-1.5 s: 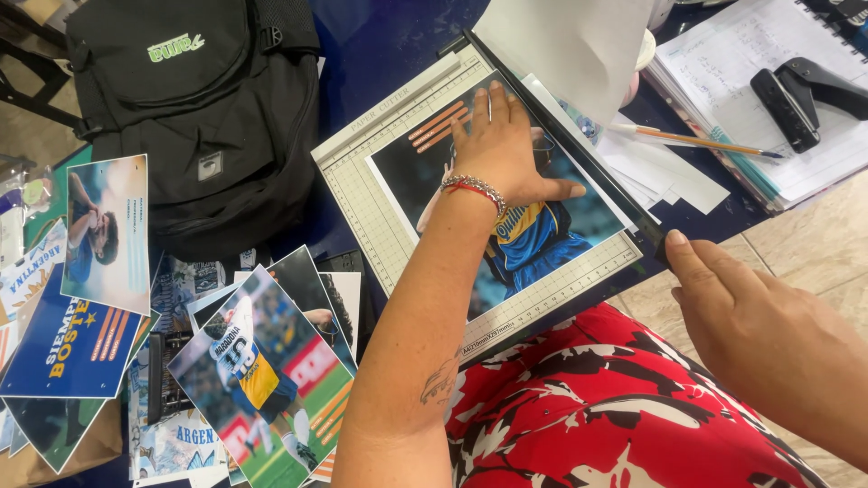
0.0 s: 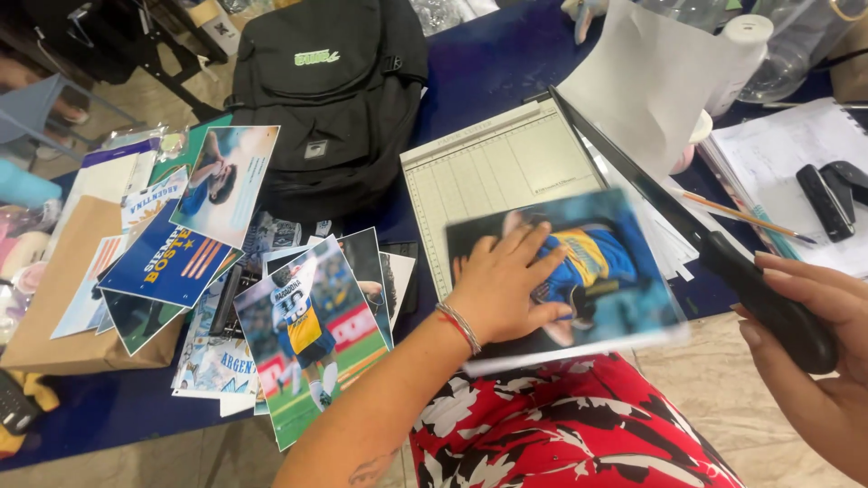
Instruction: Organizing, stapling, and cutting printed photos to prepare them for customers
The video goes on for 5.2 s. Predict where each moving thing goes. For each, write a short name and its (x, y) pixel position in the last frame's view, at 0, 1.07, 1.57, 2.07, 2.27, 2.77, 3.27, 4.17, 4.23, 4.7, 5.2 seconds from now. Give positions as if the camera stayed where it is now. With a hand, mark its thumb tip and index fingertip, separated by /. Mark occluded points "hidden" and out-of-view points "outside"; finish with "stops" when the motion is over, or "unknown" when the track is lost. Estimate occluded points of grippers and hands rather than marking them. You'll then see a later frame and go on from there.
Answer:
photo of footballer cupping his ears: (564, 278) (562, 232) (557, 229) (554, 227) (554, 227) (553, 225) (550, 228) stops
black paper cutter blade arm: (685, 228) hidden hidden (644, 174) (645, 176) (643, 172) (650, 171) (665, 173) (667, 180) (681, 176) (646, 182)
left hand: (568, 306)/(556, 245) (625, 234)/(581, 157) (621, 233)/(582, 155) (618, 231)/(579, 154) (618, 230)/(578, 154) (617, 228)/(579, 150) (615, 232)/(578, 152) (633, 255)/(577, 150) stops

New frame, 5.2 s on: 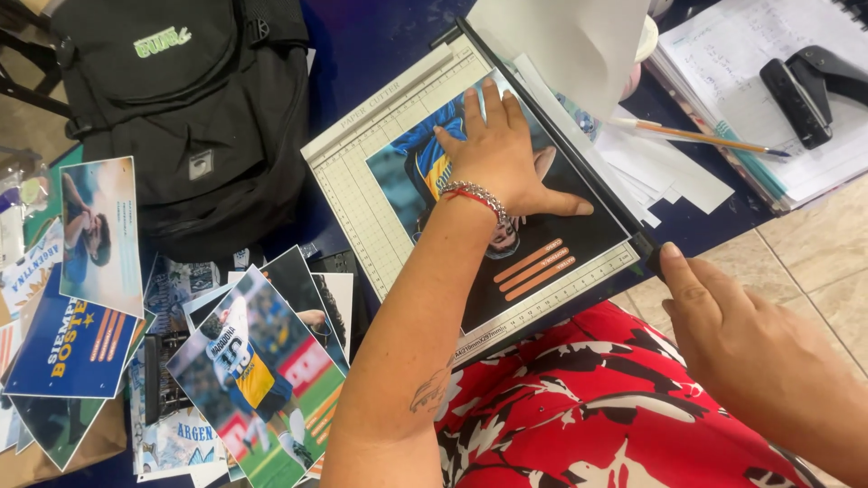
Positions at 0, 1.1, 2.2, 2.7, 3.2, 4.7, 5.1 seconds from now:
photo of footballer cupping his ears: (498, 206) (483, 286) hidden (551, 287) (591, 244) hidden hidden
black paper cutter blade arm: (586, 174) (673, 402) stops
Maradona number 10 photo: (258, 380) (258, 380) (286, 394) (331, 379) (466, 281) (483, 151) (480, 157)
left hand: (590, 214)/(507, 93) outside/(486, 379) outside outside/(314, 461) (402, 400)/(398, 373) (397, 273)/(402, 302) (394, 287)/(413, 296)
right hand: (674, 320)/(671, 248) (571, 331)/(558, 325) unknown

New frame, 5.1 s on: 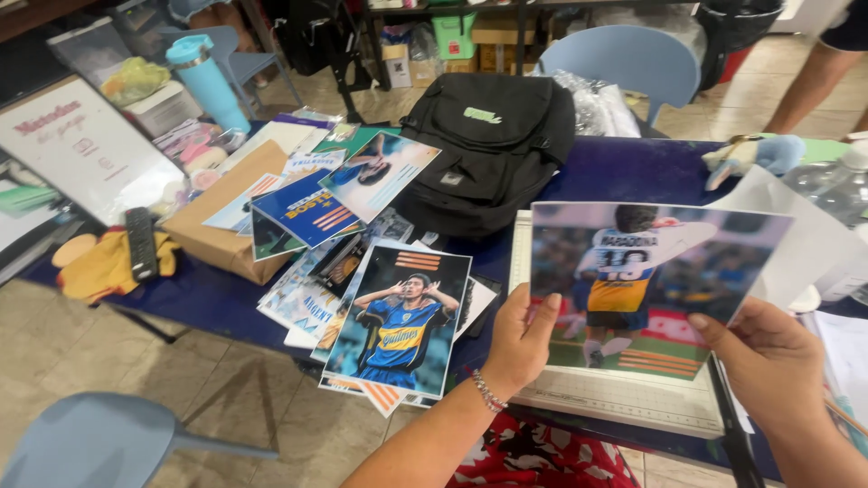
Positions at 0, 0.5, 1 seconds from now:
Maradona number 10 photo: (637, 287) (604, 301) (592, 302)
left hand: (555, 301)/(550, 321) (540, 309)/(551, 307) (518, 313)/(502, 342)
right hand: (699, 320)/(708, 305) (688, 334)/(696, 314) (685, 326)/(712, 313)

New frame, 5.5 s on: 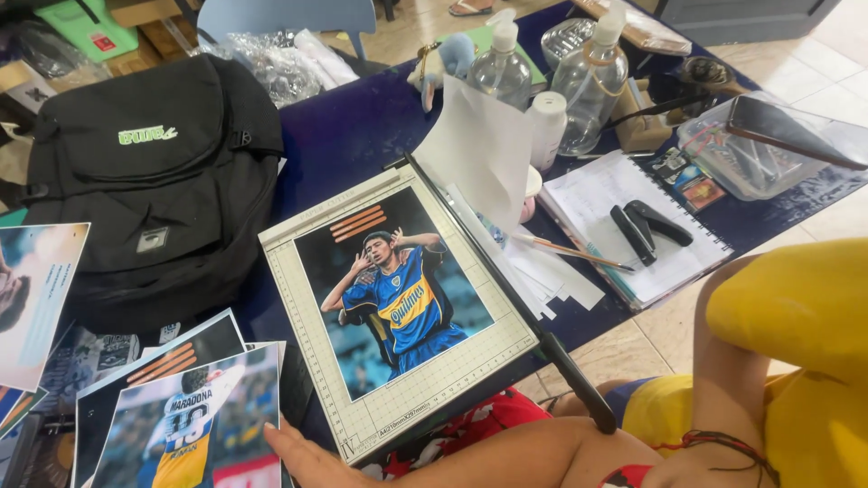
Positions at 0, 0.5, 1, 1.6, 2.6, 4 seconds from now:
Maradona number 10 photo: (190, 431) (202, 426) outside outside outside outside
photo of footballer cupping his ears: (156, 363) (156, 363) (156, 363) (268, 282) (259, 271) (216, 276)
black-and-white portrait photo: hidden hidden hidden outside outside (146, 376)
photo of Maradona waving, white on the back: hidden hidden hidden hidden outside (186, 470)
right hand: outside/(269, 423) outside/(277, 423) outside/(276, 433) (334, 387)/(339, 357) (340, 393)/(338, 362) (355, 374)/(344, 337)

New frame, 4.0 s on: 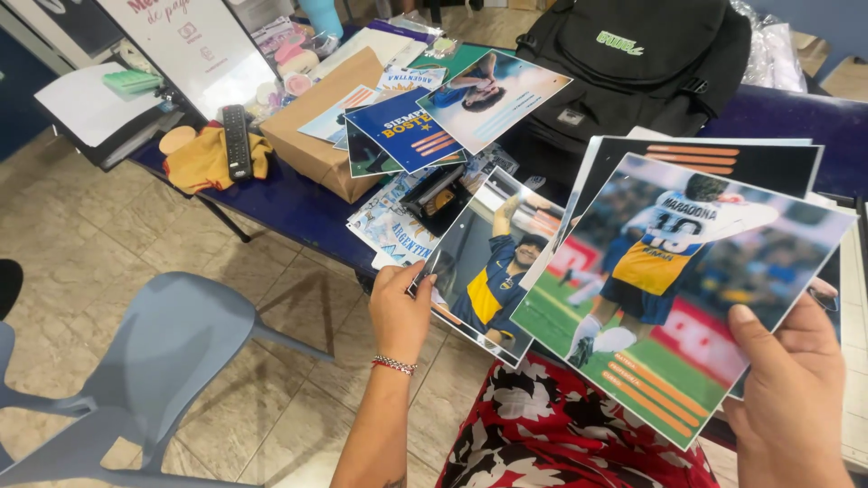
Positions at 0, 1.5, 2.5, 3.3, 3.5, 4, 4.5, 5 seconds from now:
photo of footballer cupping his ears: (822, 291) (822, 291) (736, 314) (608, 339) (625, 347) hidden hidden hidden
Maradona number 10 photo: (678, 285) (505, 274) stops
photo of footballer cupping his ears: (705, 163) hidden hidden (544, 201) stops
photo of Maradona waving, white on the back: (491, 264) (548, 287) (518, 266) (664, 258) (700, 260) (827, 267) (801, 240) (805, 241)
left hand: (429, 277)/(424, 262) (442, 325)/(432, 315) (466, 318)/(467, 285) (546, 352)/(569, 337) (534, 332)/(549, 309) (724, 268)/(726, 242) (754, 245)/(735, 212) (751, 240)/(742, 208)
right hand: (734, 310)/(751, 279) (622, 362)/(618, 309) (681, 408)/(686, 348) (615, 441)/(586, 395) (661, 449)/(631, 385) outside outside (861, 265)/outside

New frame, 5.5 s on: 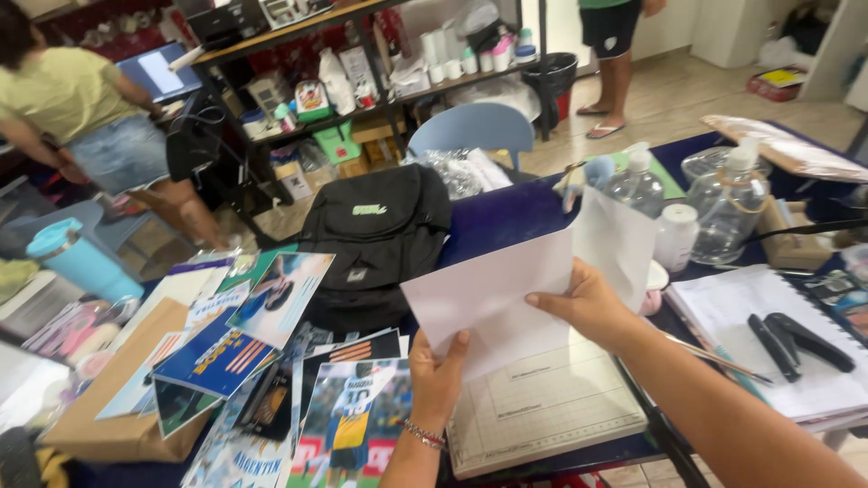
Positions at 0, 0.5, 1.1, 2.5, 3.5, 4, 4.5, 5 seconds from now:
photo of Maradona waving, white on the back: (491, 301) (464, 302) (497, 292) (520, 312) (501, 319) stops
orange and white pen: (712, 359) (712, 359) (712, 359) (712, 359) (666, 376) (554, 378) (555, 394) (555, 396)
left hand: (467, 334)/(462, 314) (455, 336)/(439, 327) (477, 335)/(483, 329) (493, 343)/(498, 335) (485, 350)/(490, 348) stops
right hand: (531, 299)/(526, 271) (523, 310)/(522, 280) (545, 306)/(546, 280) (563, 314)/(571, 299) (644, 359)/(630, 346) (507, 412)/(508, 404) (508, 414)/(505, 411) (510, 415)/(507, 412)

